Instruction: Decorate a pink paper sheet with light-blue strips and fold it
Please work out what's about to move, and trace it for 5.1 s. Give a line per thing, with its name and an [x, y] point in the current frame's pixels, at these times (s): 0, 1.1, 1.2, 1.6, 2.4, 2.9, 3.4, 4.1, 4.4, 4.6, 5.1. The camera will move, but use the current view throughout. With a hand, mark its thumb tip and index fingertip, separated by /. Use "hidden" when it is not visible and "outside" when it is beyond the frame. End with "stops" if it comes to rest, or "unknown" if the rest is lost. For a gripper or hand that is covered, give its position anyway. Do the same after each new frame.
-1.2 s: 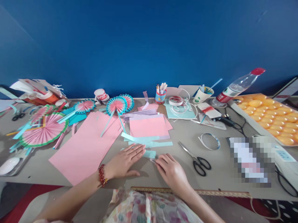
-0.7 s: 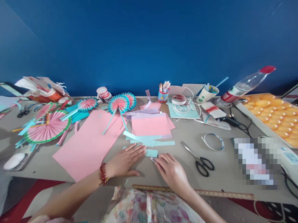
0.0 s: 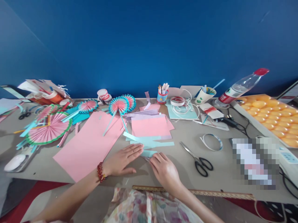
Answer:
light-blue paper strips: [147, 152] [141, 152] [140, 152] [140, 151] [139, 151] [139, 150] [137, 151] [139, 150] stops
silver craft knife: [149, 159] [143, 160] [142, 159] [139, 158] [139, 158] [139, 157] [136, 159] [134, 159] [134, 159] [134, 159] [133, 168]
left hand: [137, 172]/[144, 150] [130, 170]/[136, 148] [128, 170]/[134, 148] [128, 178]/[134, 151] [123, 170]/[130, 150] [126, 177]/[131, 152] [121, 166]/[125, 148] [118, 158]/[125, 143] stops
right hand: [152, 160]/[151, 165] [147, 161]/[146, 165] [147, 161]/[146, 164] [143, 161]/[143, 163] [143, 161]/[143, 163] [143, 160]/[143, 162] [140, 161]/[140, 164] [139, 160]/[139, 163] [139, 161]/[139, 164] [138, 161]/[139, 164] [137, 169]/[138, 172]

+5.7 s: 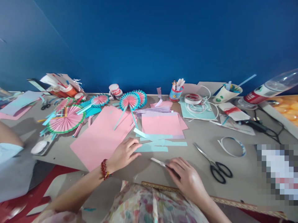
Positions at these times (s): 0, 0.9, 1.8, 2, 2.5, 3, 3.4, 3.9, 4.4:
light-blue paper strips: [152, 147] [154, 147] [154, 151] [155, 152] [156, 154] [155, 153] [155, 153] [152, 151] [155, 148]
silver craft knife: [164, 165] [180, 159] [179, 157] [179, 157] [178, 157] [175, 159] [160, 158] hidden hidden
left hand: [140, 153]/[142, 146] [141, 149]/[142, 150] [140, 153]/[143, 151] [140, 152]/[143, 152] [141, 152]/[143, 154] [147, 151]/[147, 154] [150, 150]/[149, 153] [147, 152]/[147, 153] [147, 161]/[151, 162]
right hand: [171, 167]/[167, 168] [183, 160]/[181, 159] [181, 159]/[180, 159] [181, 159]/[180, 158] [182, 159]/[180, 159] [178, 161]/[175, 160] [162, 159]/[160, 161] [155, 161]/[154, 163] [156, 161]/[154, 163]

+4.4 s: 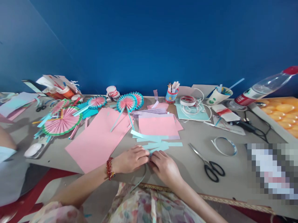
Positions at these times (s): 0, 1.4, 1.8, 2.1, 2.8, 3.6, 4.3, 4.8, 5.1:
left hand: [144, 162]/[147, 163] [136, 160]/[139, 159] [136, 159]/[140, 155] [137, 161]/[141, 156] [136, 159]/[141, 157] [139, 160]/[141, 158] [141, 158]/[141, 157] [143, 165]/[141, 157] [141, 159]/[142, 157]

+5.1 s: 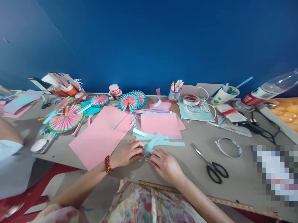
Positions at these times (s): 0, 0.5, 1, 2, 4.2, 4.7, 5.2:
light-blue paper strips: [151, 146] [151, 145] [152, 145] [151, 145] [148, 150] [157, 144] [158, 139]
silver craft knife: [148, 160] [148, 159] [149, 160] [148, 160] [238, 153] stops
black-handled scissors: [210, 164] [210, 164] [210, 164] [210, 164] [223, 161] [175, 138] [170, 140]
left hand: [142, 157]/[143, 156] [142, 159]/[143, 155] [142, 156]/[143, 155] [141, 155]/[143, 155] [142, 136]/[150, 136] [156, 151]/[165, 155] [162, 139]/[159, 143]
right hand: [152, 161]/[153, 163] [152, 161]/[153, 164] [153, 162]/[154, 166] [153, 162]/[154, 166] [224, 168]/[215, 163] [168, 146]/[170, 141] [165, 144]/[171, 141]

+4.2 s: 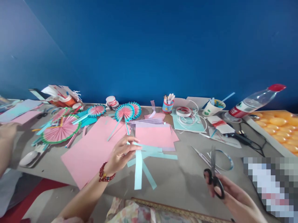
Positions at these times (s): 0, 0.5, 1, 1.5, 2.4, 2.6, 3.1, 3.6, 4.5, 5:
light-blue paper strips: [139, 164] [149, 158] [150, 153] [154, 152] [156, 152] [156, 153] [156, 153] [155, 155] [148, 155] [151, 158]
black-handled scissors: [214, 174] [166, 151] [162, 152] [164, 165] [163, 165] [163, 164] [163, 164] [174, 163] [201, 170] [206, 167]
left hand: [134, 150]/[142, 149] [148, 164]/[156, 169] [153, 152]/[150, 156] [153, 149]/[149, 155] [153, 149]/[150, 157] [153, 149]/[150, 156] [153, 149]/[152, 156] [153, 149]/[150, 156] [145, 168]/[148, 148] [142, 167]/[148, 152]
right hand: [213, 183]/[207, 176] [158, 159]/[161, 154] [156, 158]/[162, 154] [162, 172]/[168, 173] [162, 172]/[168, 175] [162, 171]/[168, 175] [162, 171]/[168, 176] [173, 167]/[177, 173] [205, 175]/[210, 176] [206, 172]/[213, 175]

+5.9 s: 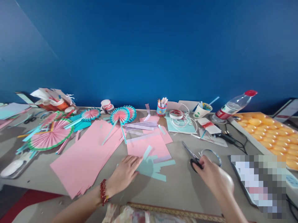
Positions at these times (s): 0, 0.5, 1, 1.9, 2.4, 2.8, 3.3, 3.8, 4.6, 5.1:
light-blue paper strips: [149, 165] [148, 163] [145, 149] [145, 125] [141, 126] stops
pink sheet with lavender borders: [149, 148] [149, 148] [148, 153] [146, 151] [151, 158] [154, 164] [154, 165] [155, 164] [155, 166] [151, 165]
thin tape roll: [210, 159] [210, 159] [210, 159] [210, 159] [210, 159] [210, 159] [210, 159] [210, 159] [168, 157] [158, 157]
left hand: [137, 170]/[145, 157] [134, 166]/[147, 153] [134, 150]/[143, 138] [141, 132]/[145, 130] [144, 140]/[144, 140] [145, 145]/[147, 147] [143, 144]/[144, 145] [143, 137]/[147, 136] [145, 165]/[148, 159] [148, 159]/[146, 162]
right hand: [194, 162]/[200, 166] [194, 162]/[199, 164] [184, 159]/[186, 158] [164, 168]/[158, 158] [172, 180]/[165, 169] [175, 189]/[168, 177] [176, 191]/[169, 178] [211, 166]/[209, 162] [177, 162]/[174, 164] [162, 163]/[160, 165]

